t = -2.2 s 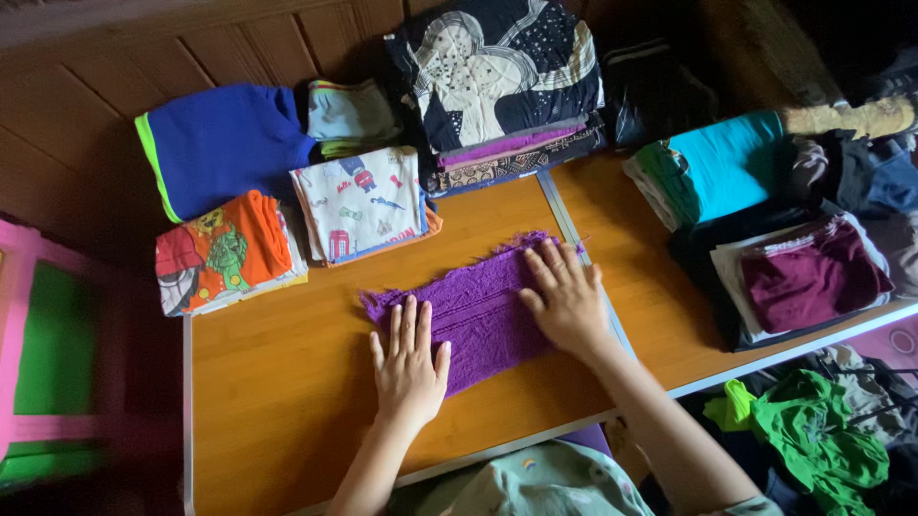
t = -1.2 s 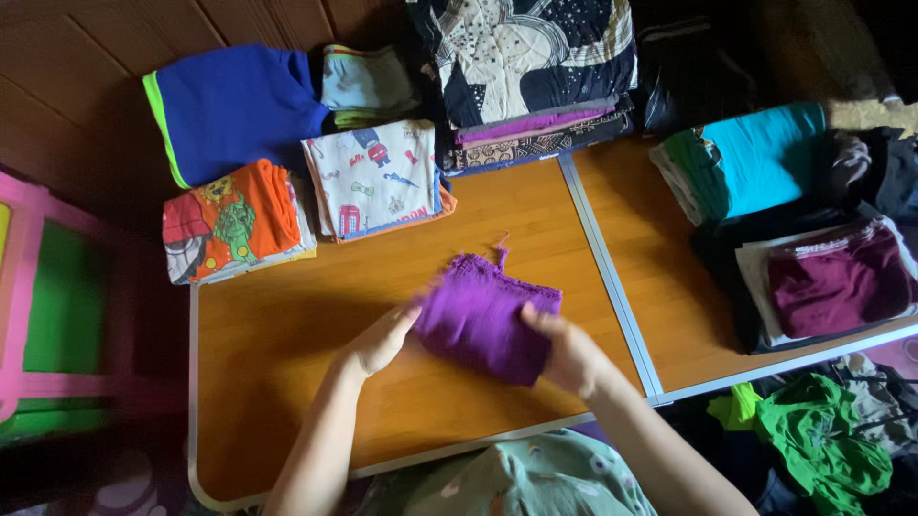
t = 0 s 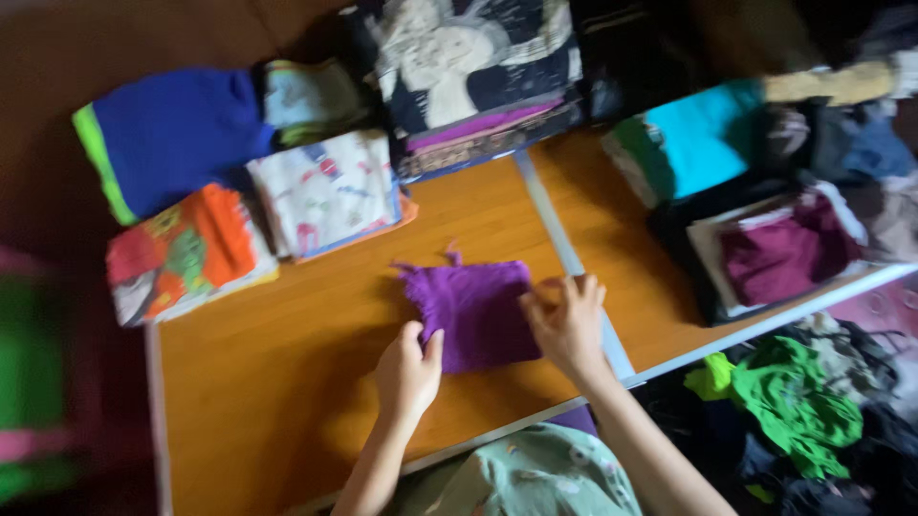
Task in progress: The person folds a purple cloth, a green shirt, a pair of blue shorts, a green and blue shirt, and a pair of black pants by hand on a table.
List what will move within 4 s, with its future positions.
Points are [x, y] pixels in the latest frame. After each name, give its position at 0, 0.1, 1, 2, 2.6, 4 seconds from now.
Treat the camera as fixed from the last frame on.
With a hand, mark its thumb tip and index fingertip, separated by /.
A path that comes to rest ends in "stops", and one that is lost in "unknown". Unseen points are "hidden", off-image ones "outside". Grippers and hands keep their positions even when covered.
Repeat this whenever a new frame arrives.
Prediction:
purple fringed cloth: [476, 315] [472, 315] outside outside stops
green printed T-shirt: [796, 401] [796, 401] [796, 401] [796, 401] [811, 403] [477, 335]
left hand: [440, 331]/[423, 331] [440, 332]/[418, 324] [523, 255]/[502, 224] [531, 250]/[515, 216] [636, 332]/[641, 288] [428, 331]/[437, 309]
right hand: [531, 295]/[552, 274] [515, 310]/[540, 301] outside outside [803, 415]/[797, 413] [575, 348]/[573, 298]

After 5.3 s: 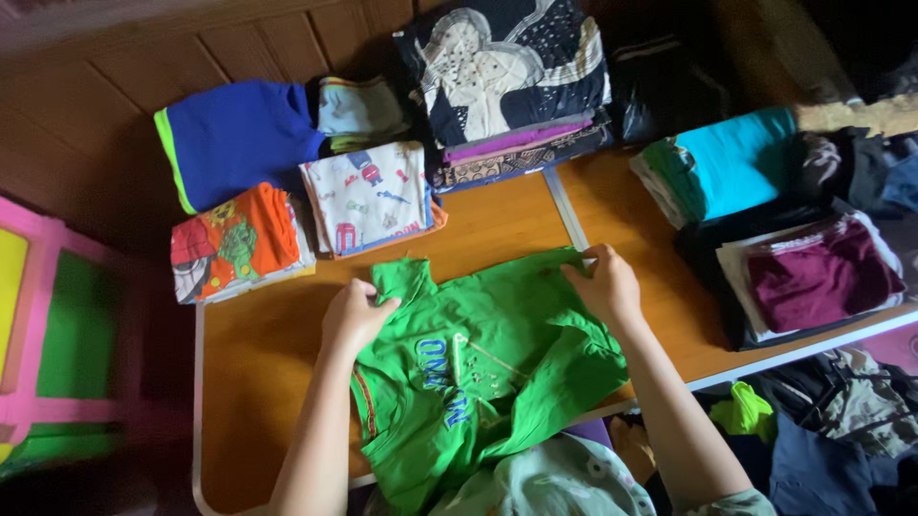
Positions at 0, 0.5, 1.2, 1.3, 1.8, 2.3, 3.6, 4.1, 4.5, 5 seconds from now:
green printed T-shirt: [473, 365] [430, 311] [391, 370] [404, 322] [429, 333] [502, 349] [506, 339] [447, 253] [483, 350] [427, 294]
left hand: [396, 301]/[369, 294] [303, 290]/[303, 258] [51, 266]/outside [77, 189]/outside [36, 327]/outside [462, 332]/[443, 330] [417, 241]/[402, 243] [225, 201]/[250, 177] [200, 187]/[165, 183] [213, 347]/[198, 328]
right hand: [564, 268]/[590, 255] [634, 189]/[640, 193] outside [821, 124]/[849, 69] [901, 149]/[908, 110] [551, 255]/[551, 229] [597, 224]/[610, 222] [762, 173]/[770, 150] [739, 156]/[737, 126] [685, 305]/[701, 279]

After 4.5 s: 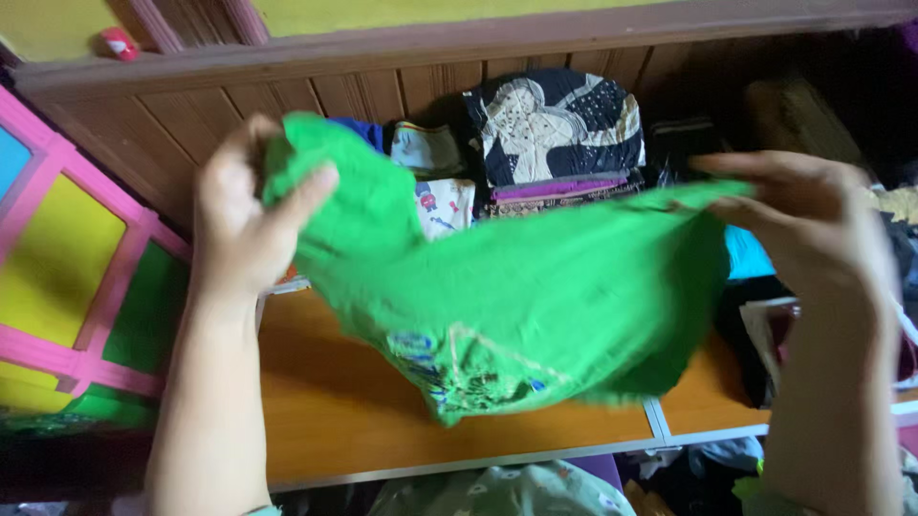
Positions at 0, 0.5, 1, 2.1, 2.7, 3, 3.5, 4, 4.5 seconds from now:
green printed T-shirt: [509, 301] [470, 269] [496, 377] [478, 335] [492, 341] [496, 314] [502, 328] [501, 328] [495, 332]
left hand: [333, 177]/[310, 174] [309, 295]/[303, 278] [397, 373]/[403, 386] [370, 341]/[373, 337] [352, 296]/[353, 281] [398, 390]/[410, 374] [447, 347]/[436, 312] [465, 347]/[449, 305] [430, 360]/[425, 327]
right hand: [720, 205]/[717, 183] [687, 337]/[699, 312] [626, 347]/[628, 341] [645, 301]/[639, 297] [658, 279]/[657, 259] [642, 341]/[639, 333] [627, 350]/[637, 334] [469, 341]/[481, 297] [509, 380]/[503, 332]

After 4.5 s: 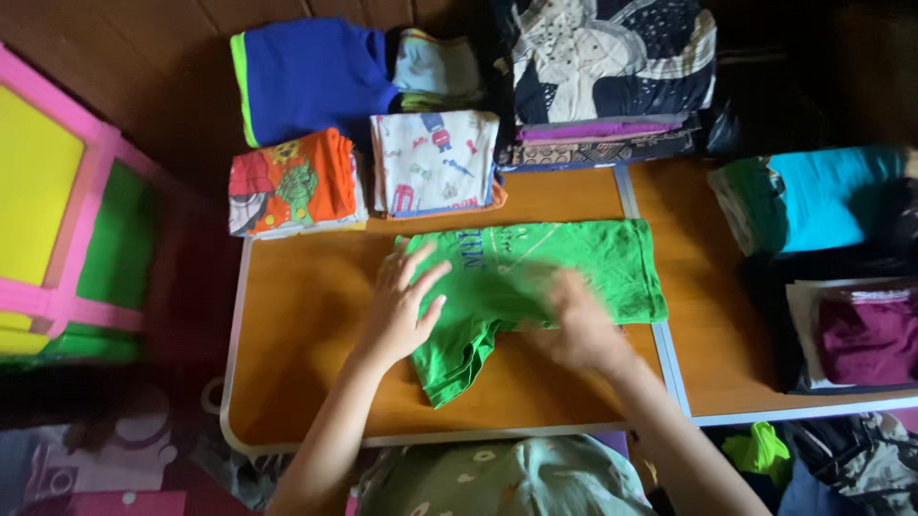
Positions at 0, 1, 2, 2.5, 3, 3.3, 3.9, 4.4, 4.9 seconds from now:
green printed T-shirt: [519, 284] [541, 273] [535, 281] [520, 302] [528, 305] [534, 300] [529, 297] [532, 294] [528, 307]
left hand: [441, 301]/[437, 265] [441, 300]/[429, 295] [480, 318]/[460, 337] [469, 331]/[455, 310] [463, 290]/[483, 324] [496, 303]/[472, 315] [483, 290]/[472, 308] [550, 306]/[545, 263] [494, 297]/[474, 252]
right hand: [527, 328]/[526, 277] [432, 352]/[446, 283] [497, 335]/[519, 277] [523, 396]/[518, 331] [562, 312]/[553, 301] [567, 276]/[567, 284] [498, 312]/[515, 262] [547, 303]/[559, 257] [565, 298]/[582, 256]

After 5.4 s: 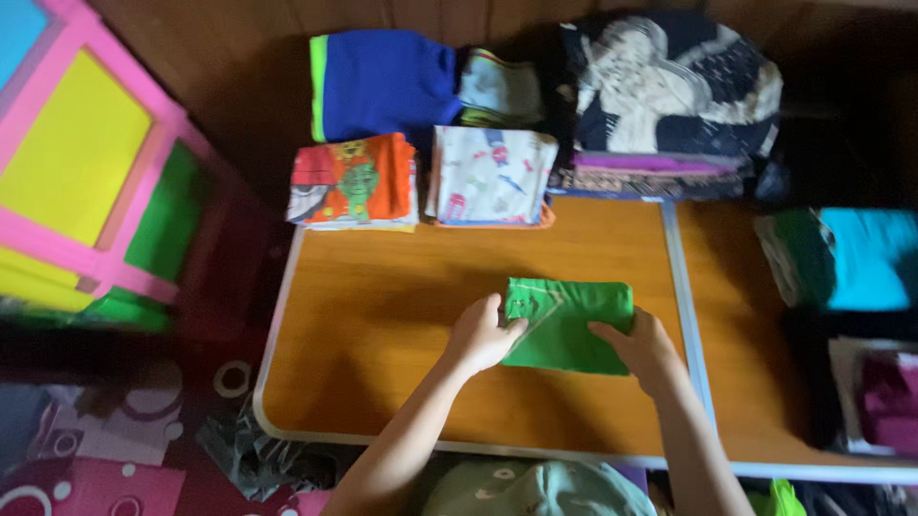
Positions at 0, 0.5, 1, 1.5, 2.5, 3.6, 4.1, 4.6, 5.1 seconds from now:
green printed T-shirt: [568, 325] [348, 164] [342, 169] [337, 159] [348, 159] hidden [347, 166] stops
navy blue shorts: [871, 508] [871, 508] [871, 508] [871, 508] [871, 508] outside outside [882, 279] [824, 288]
left hand: [522, 322]/[500, 315] [292, 169]/[265, 140] [299, 169]/[283, 152] [384, 157]/[373, 120] [410, 170]/[377, 116] [673, 355]/[693, 340] [685, 480]/[730, 391] [586, 255]/[594, 231] [617, 217]/[638, 191]
right hand: [593, 329]/[605, 327] [398, 172]/[408, 126] [380, 171]/[398, 123] [395, 175]/[382, 127] [465, 206]/[482, 149] outside outside outside [903, 201]/[879, 199]

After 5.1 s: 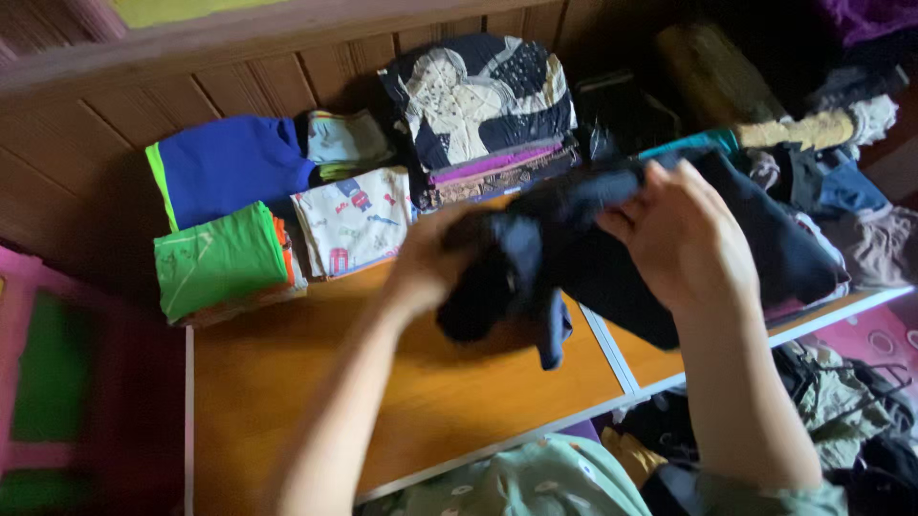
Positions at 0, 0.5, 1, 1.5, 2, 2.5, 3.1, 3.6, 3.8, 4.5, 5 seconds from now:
navy blue shorts: [602, 251] [534, 308] [507, 326] [487, 311] [483, 295] [481, 319] [466, 317] [489, 299] [482, 304] [472, 306] [482, 314]
left hand: [482, 236]/[492, 209] [428, 329]/[468, 305] [428, 320]/[425, 284] [444, 440]/[441, 386] [429, 372]/[438, 347] [401, 373]/[385, 387] [394, 318]/[369, 314] [440, 345]/[435, 302] [441, 344]/[427, 299] [401, 322]/[409, 301] [418, 317]/[407, 341]
right hand: [669, 164]/[651, 167] [624, 452]/[618, 452] [494, 297]/[492, 258] [504, 393]/[500, 338] [535, 397]/[513, 347] [560, 253]/[562, 247] [513, 254]/[525, 251] [425, 330]/[432, 277] [457, 314]/[460, 269] [453, 391]/[415, 340] [521, 306]/[493, 321]

